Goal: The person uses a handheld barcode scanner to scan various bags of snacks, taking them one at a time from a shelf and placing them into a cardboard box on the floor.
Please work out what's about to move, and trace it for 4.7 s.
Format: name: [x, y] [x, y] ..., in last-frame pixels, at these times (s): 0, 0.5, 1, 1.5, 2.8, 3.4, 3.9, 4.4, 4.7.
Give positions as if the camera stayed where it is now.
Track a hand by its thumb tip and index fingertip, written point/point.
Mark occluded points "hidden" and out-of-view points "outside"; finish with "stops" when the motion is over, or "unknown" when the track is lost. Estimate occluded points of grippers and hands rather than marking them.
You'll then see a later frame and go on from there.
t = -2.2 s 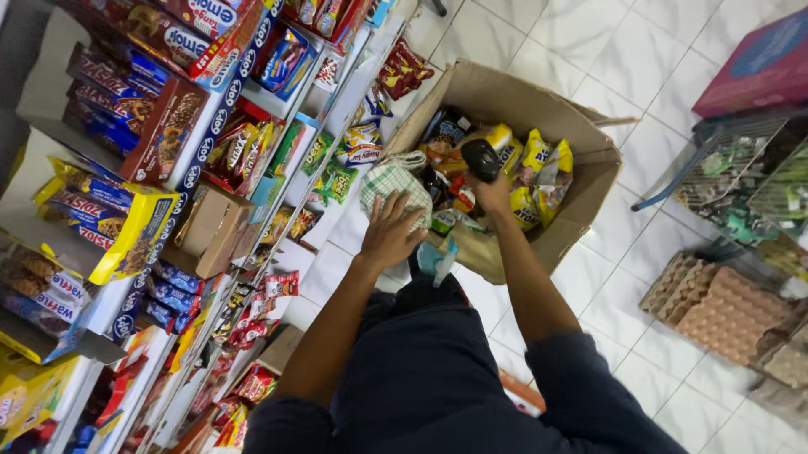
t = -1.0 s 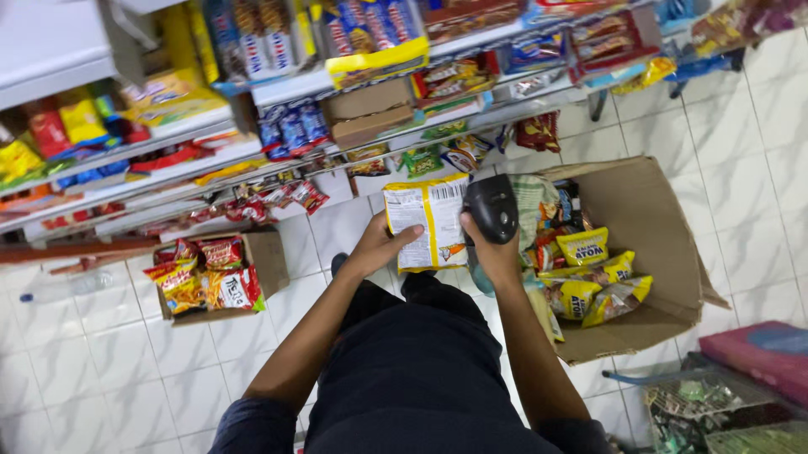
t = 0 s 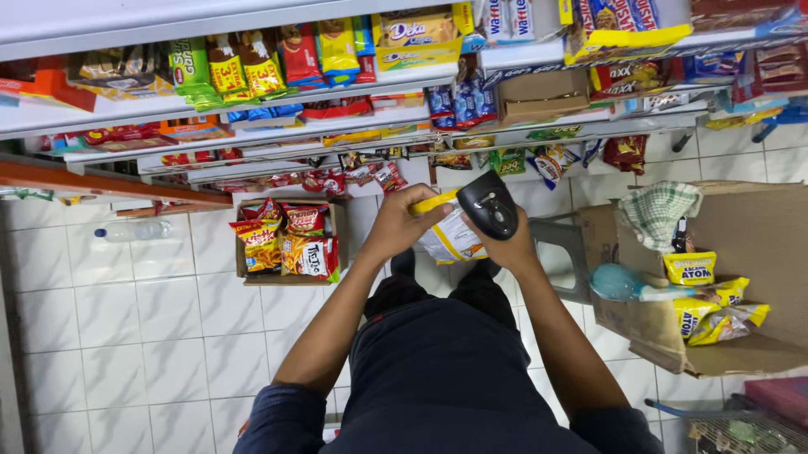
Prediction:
black handheld barcode scanner: [487, 206] [449, 220] [423, 225] [474, 200] [545, 139] outside hidden hidden hidden
yellow TicTac snack bag: [447, 231] [411, 192] [413, 194] [427, 193] [440, 130] outside hidden hidden hidden
left hand: [451, 210]/[444, 207] [391, 186]/[382, 198] [391, 183]/[384, 196] [416, 234]/[417, 229] [406, 175]/[405, 150] outside unknown
right hand: [465, 222]/[472, 211] [451, 242]/[456, 224] [430, 245]/[429, 222] [460, 200]/[455, 200] [491, 158]/[518, 128] outside unknown

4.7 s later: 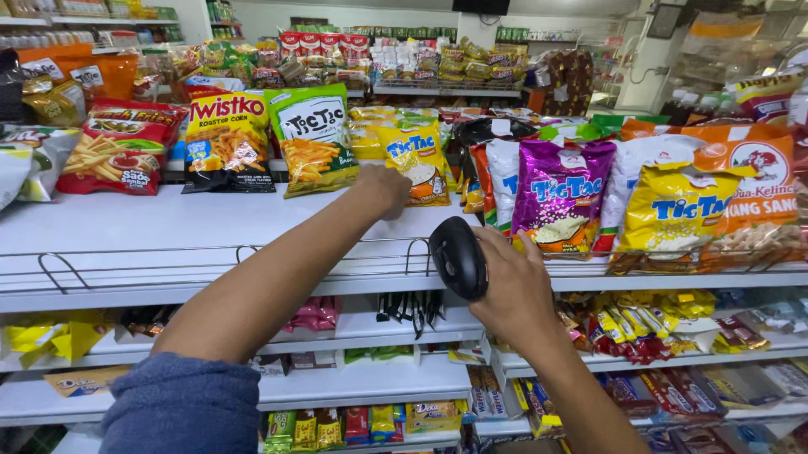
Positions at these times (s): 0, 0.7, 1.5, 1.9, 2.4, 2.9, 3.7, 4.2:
black handheld barcode scanner: [458, 257] [457, 262] [656, 384] outside outside outside outside outside
left hand: [394, 210]/[398, 196] [446, 209]/[441, 212] [588, 371]/[600, 344] outside outside outside outside outside
right hand: [473, 288]/[461, 240] [472, 292]/[461, 249] [611, 390]/[616, 349] outside outside outside outside outside

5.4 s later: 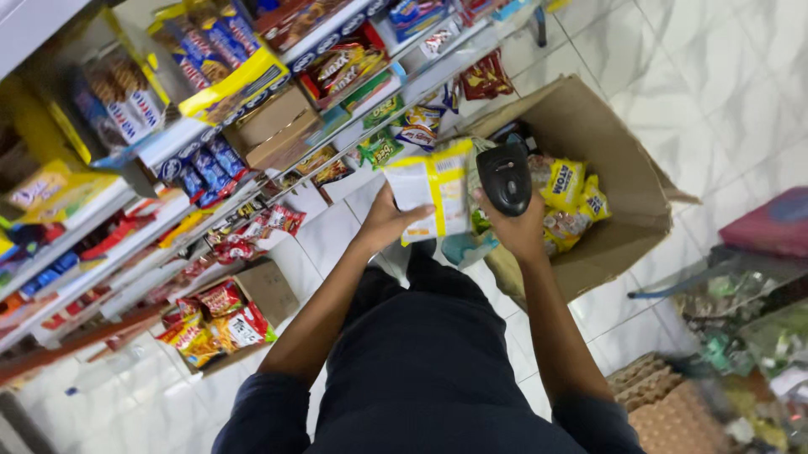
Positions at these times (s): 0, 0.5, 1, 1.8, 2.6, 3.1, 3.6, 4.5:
black handheld barcode scanner: [504, 178] [466, 164] [407, 168] [261, 219] [231, 267] [210, 222] [187, 213] outside
yellow Kacang Atom peanut bag: [432, 193] [409, 213] [338, 243] [161, 312] [98, 365] [83, 303] [1, 318] hidden
left hand: [432, 208]/[420, 176] [414, 203]/[398, 179] [352, 219]/[346, 211] [222, 269]/[221, 259] [173, 335]/[148, 330] [118, 339]/[124, 291] [126, 286]/[113, 260] outside
right hand: [474, 194]/[488, 181] [441, 190]/[447, 173] [386, 196]/[389, 174] [250, 245]/[256, 237] [218, 269]/[225, 268] [206, 267]/[199, 230] [176, 256]/[174, 218] outside

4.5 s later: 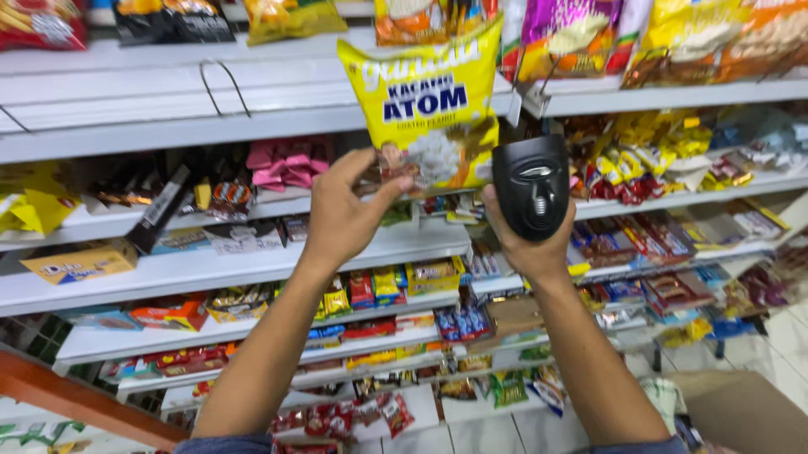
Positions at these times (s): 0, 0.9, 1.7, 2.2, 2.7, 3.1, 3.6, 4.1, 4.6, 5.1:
black handheld barcode scanner: [532, 187] [564, 43] [444, 36] outside outside outside outside outside [383, 6] outside
yellow TicTac snack bag: [429, 18] [429, 18] [429, 18] [429, 18] outside outside outside outside outside outside
yellow Kacang Atom peanut bag: [427, 111] outside outside [406, 20] [414, 28] [406, 41] [412, 69] outside outside outside
left hand: [405, 181]/[397, 154] outside [395, 25]/[402, 12] [351, 36]/[335, 31] [376, 45]/[384, 41] [348, 39]/[333, 31] [309, 53]/[326, 44] [310, 42]/[331, 38] [309, 44]/[328, 40] outside
right hand: [489, 192]/[513, 175] [507, 69]/[524, 51] [425, 76]/[445, 31] outside outside outside [384, 36]/[387, 16] outside [400, 34]/[415, 20] [386, 12]/outside

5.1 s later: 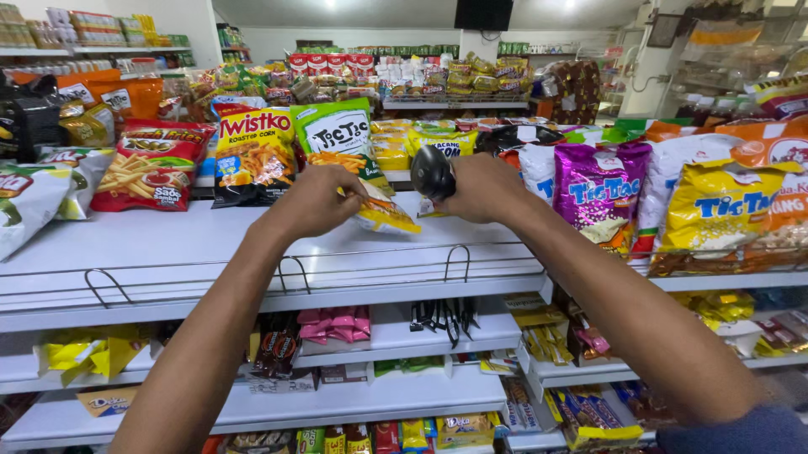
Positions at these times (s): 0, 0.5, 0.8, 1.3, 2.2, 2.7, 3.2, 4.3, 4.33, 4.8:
black handheld barcode scanner: [432, 173] [545, 156] [680, 179] [711, 241] [784, 307] outside outside outside outside outside
yellow TicTac snack bag: [376, 206] [442, 165] [581, 160] [672, 185] [693, 190] stops
left hand: [359, 203]/[364, 198] [441, 197]/[445, 181] [556, 237]/[574, 222] [642, 271]/[632, 242] [693, 312]/[704, 273] outside outside outside outside outside
right hand: [439, 209]/[449, 186] [516, 190]/[520, 174] [629, 206]/[644, 181] [693, 270]/[711, 244] [730, 311]/[760, 289] outside outside outside outside outside

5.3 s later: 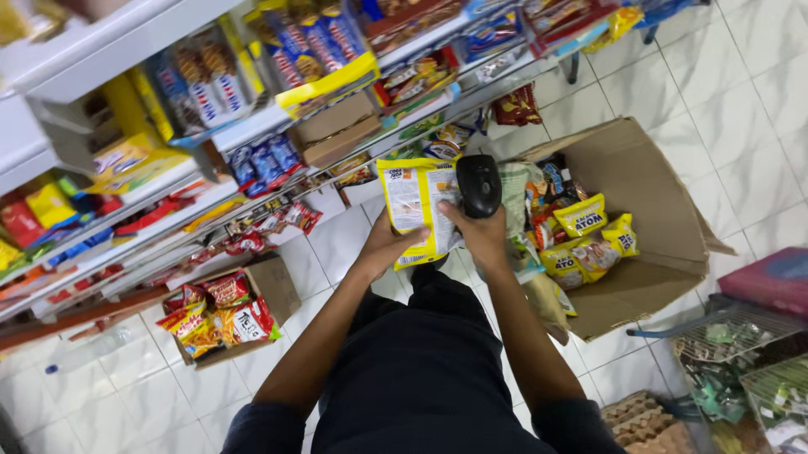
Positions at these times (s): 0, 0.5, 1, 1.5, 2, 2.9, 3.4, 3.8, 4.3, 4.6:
black handheld barcode scanner: [478, 185] [409, 205] [368, 217] [303, 280] [296, 261] [295, 162] [104, 65] hidden hidden hidden
yellow Kacang Atom peanut bag: [420, 208] [320, 218] [266, 248] [206, 250] [203, 245] [154, 213] outside hidden hidden hidden
left hand: [427, 228]/[418, 200] [350, 235]/[335, 210] [299, 264]/[287, 226] [263, 255]/[239, 232] [268, 261]/[240, 233] [199, 229]/[189, 193] outside unknown
right hand: [441, 206]/[455, 197] [386, 232]/[395, 216] [345, 243]/[354, 228] [297, 305]/[309, 300] [282, 286]/[292, 268] [255, 208]/[264, 151] [47, 124]/[33, 41] unknown

